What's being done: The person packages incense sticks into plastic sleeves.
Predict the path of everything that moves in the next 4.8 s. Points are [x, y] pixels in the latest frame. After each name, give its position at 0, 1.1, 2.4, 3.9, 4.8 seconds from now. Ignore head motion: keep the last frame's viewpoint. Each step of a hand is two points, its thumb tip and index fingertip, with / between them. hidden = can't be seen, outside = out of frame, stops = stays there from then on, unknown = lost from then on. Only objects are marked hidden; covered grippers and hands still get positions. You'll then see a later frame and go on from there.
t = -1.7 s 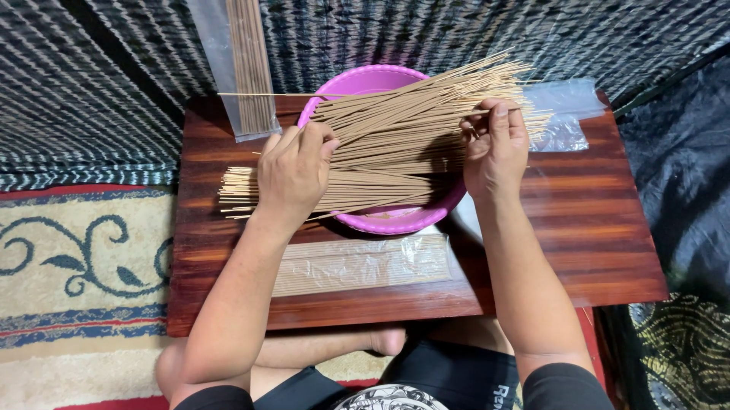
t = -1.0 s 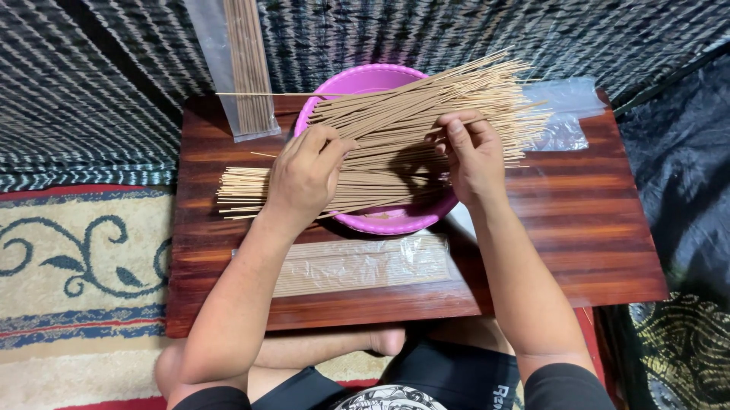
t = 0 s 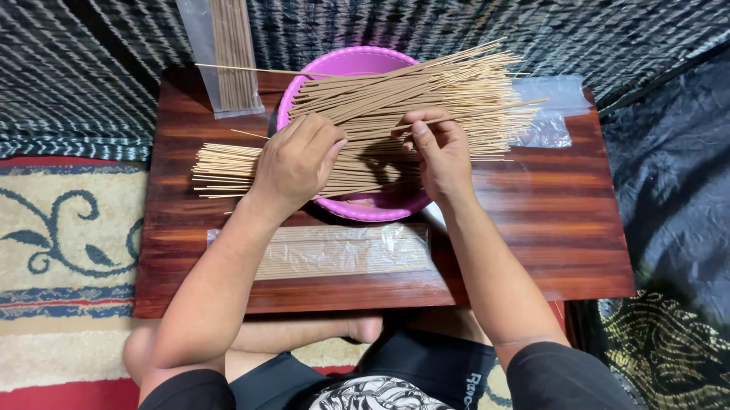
single incense stick: [376, 132] [367, 140] [368, 135] [376, 126] [405, 116]
left hand: [341, 141]/[340, 138] [347, 150]/[348, 140] [346, 144]/[341, 143] [341, 138]/[333, 139] [335, 132]/[327, 129]
right hand: [417, 122]/[410, 116] [402, 132]/[396, 128] [406, 126]/[398, 126] [427, 117]/[416, 114] [492, 98]/[474, 98]

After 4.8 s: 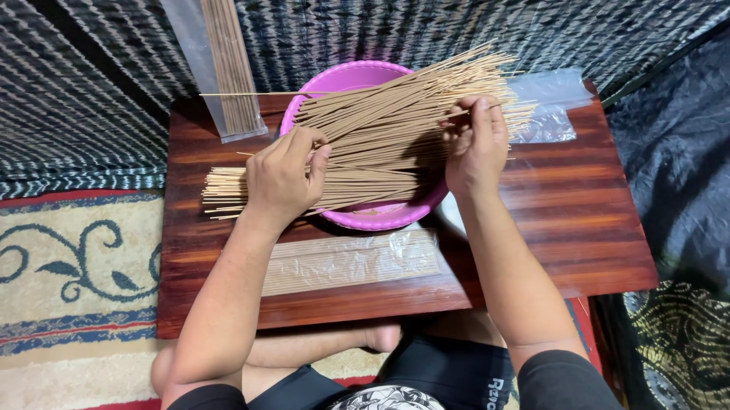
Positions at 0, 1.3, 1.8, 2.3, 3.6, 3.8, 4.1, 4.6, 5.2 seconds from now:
single incense stick: [399, 126] [387, 130] [391, 127] [396, 123] [382, 204] [341, 249] [288, 359] [303, 372] [297, 381]
left hand: [331, 149]/[324, 146] [333, 150]/[331, 151] [329, 148]/[327, 147] [328, 146]/[324, 148] [372, 178]/[363, 176] [381, 260]/[374, 214] [345, 372]/[353, 369] [349, 376]/[356, 371] [338, 382]/[347, 372]
right hand: [485, 100]/[467, 101] [448, 109]/[436, 110] [457, 107]/[447, 106] [472, 99]/[461, 99] [413, 151]/[400, 163] [398, 242]/[388, 248] [386, 382]/[378, 379] [388, 387]/[388, 393] [379, 401]/[382, 398]

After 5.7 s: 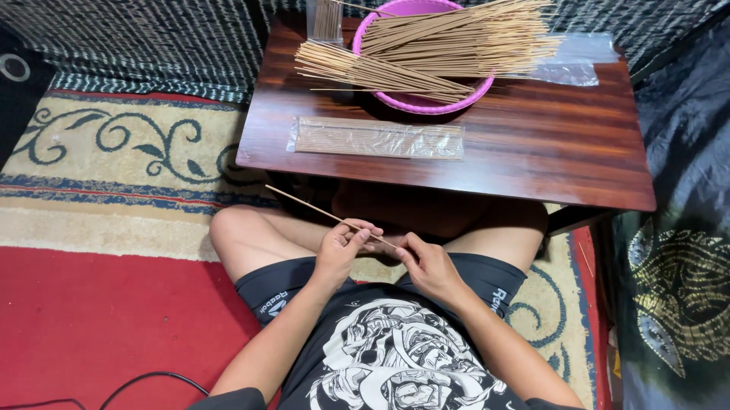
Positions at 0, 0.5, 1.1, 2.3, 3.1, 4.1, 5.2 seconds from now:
single incense stick: [334, 218] [335, 226] [333, 217] [364, 166] [370, 172] [354, 189] [385, 168]
left hand: [367, 229]/[373, 225] [364, 234]/[370, 232] [372, 229]/[378, 226] [343, 156]/[351, 155] [349, 162]/[359, 162] [396, 196]/[402, 195] [373, 174]/[380, 165]
right hand: [397, 251]/[398, 252] [405, 253]/[405, 257] [404, 251]/[405, 250] [435, 190]/[436, 192] [440, 193]/[441, 193] [421, 204]/[421, 206] [448, 197]/[448, 198]

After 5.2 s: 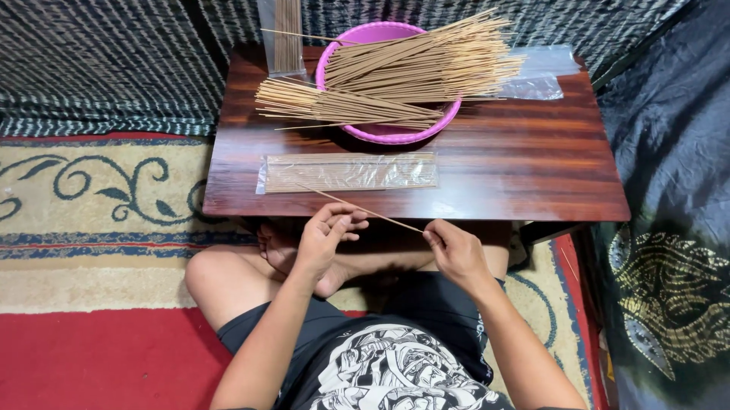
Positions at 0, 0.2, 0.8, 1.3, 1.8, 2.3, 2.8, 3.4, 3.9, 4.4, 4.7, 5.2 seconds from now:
single incense stick: [359, 208] [347, 219] [332, 229] [336, 227] [345, 206] [334, 191] [334, 197] [340, 206] [352, 195] [342, 197] [354, 189] [362, 189]
left hand: [348, 217]/[354, 206] [368, 234]/[371, 230] [373, 240]/[378, 236] [366, 233]/[373, 231] [351, 206]/[359, 203] [337, 189]/[345, 187] [347, 196]/[356, 195] [372, 207]/[380, 207] [364, 194]/[373, 193] [383, 200]/[391, 198] [347, 184]/[357, 183] [338, 181]/[349, 182]
right hand: [427, 233]/[427, 234] [407, 242]/[409, 243] [397, 252]/[399, 251] [400, 245]/[399, 243] [414, 218]/[412, 217] [426, 204]/[425, 205] [412, 217]/[413, 211] [417, 214]/[418, 217] [436, 198]/[438, 203] [413, 206]/[416, 210] [433, 206]/[436, 206] [438, 205]/[441, 210]

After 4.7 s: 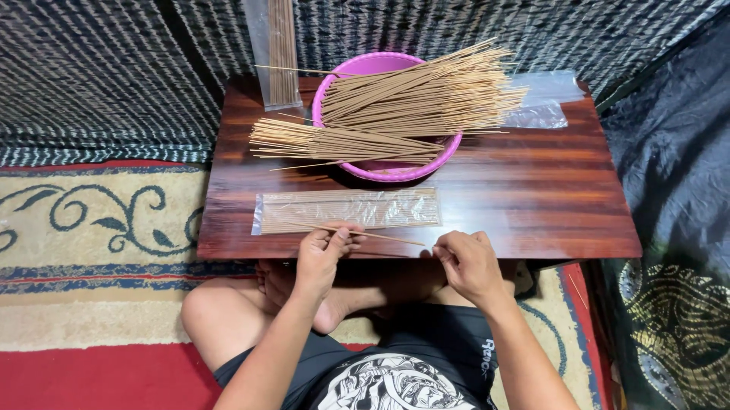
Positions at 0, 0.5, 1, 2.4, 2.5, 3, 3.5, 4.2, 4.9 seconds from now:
single incense stick: [351, 232] [360, 232] [441, 214] [455, 209] [449, 208] [440, 202] [391, 199] [377, 201] [373, 203]
left hand: [345, 228]/[355, 225] [335, 225]/[346, 224] [301, 205]/[313, 208] [317, 216]/[323, 206] [316, 216]/[324, 205] [316, 215]/[326, 202] [338, 227]/[344, 197] [336, 231]/[344, 199] [336, 233]/[343, 200]
right hand: [435, 248]/[438, 248] [439, 249]/[443, 253] [505, 238]/[495, 232] [507, 209]/[503, 205] [498, 209]/[494, 203] [469, 203]/[461, 197] [448, 199]/[449, 192] [446, 202]/[448, 198] [445, 203]/[443, 201]

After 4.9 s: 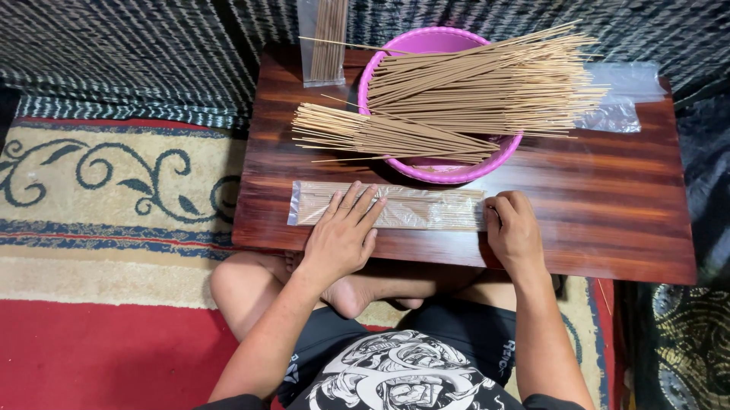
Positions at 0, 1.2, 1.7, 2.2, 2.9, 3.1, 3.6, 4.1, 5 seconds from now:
clear plastic sleeve of incense sticks: [388, 206] [366, 211] stops
left hand: [373, 232]/[384, 199] [352, 237]/[364, 207] [337, 234]/[343, 201] [321, 233]/[325, 199] stops
right hand: [489, 207]/[487, 204] [378, 241]/[373, 210] [382, 245]/[378, 206] [433, 246]/[435, 208] [467, 208]/[468, 195] [465, 202]/[469, 194] [470, 197]/[472, 194] [461, 196]/[465, 189] [468, 195]/[471, 186]

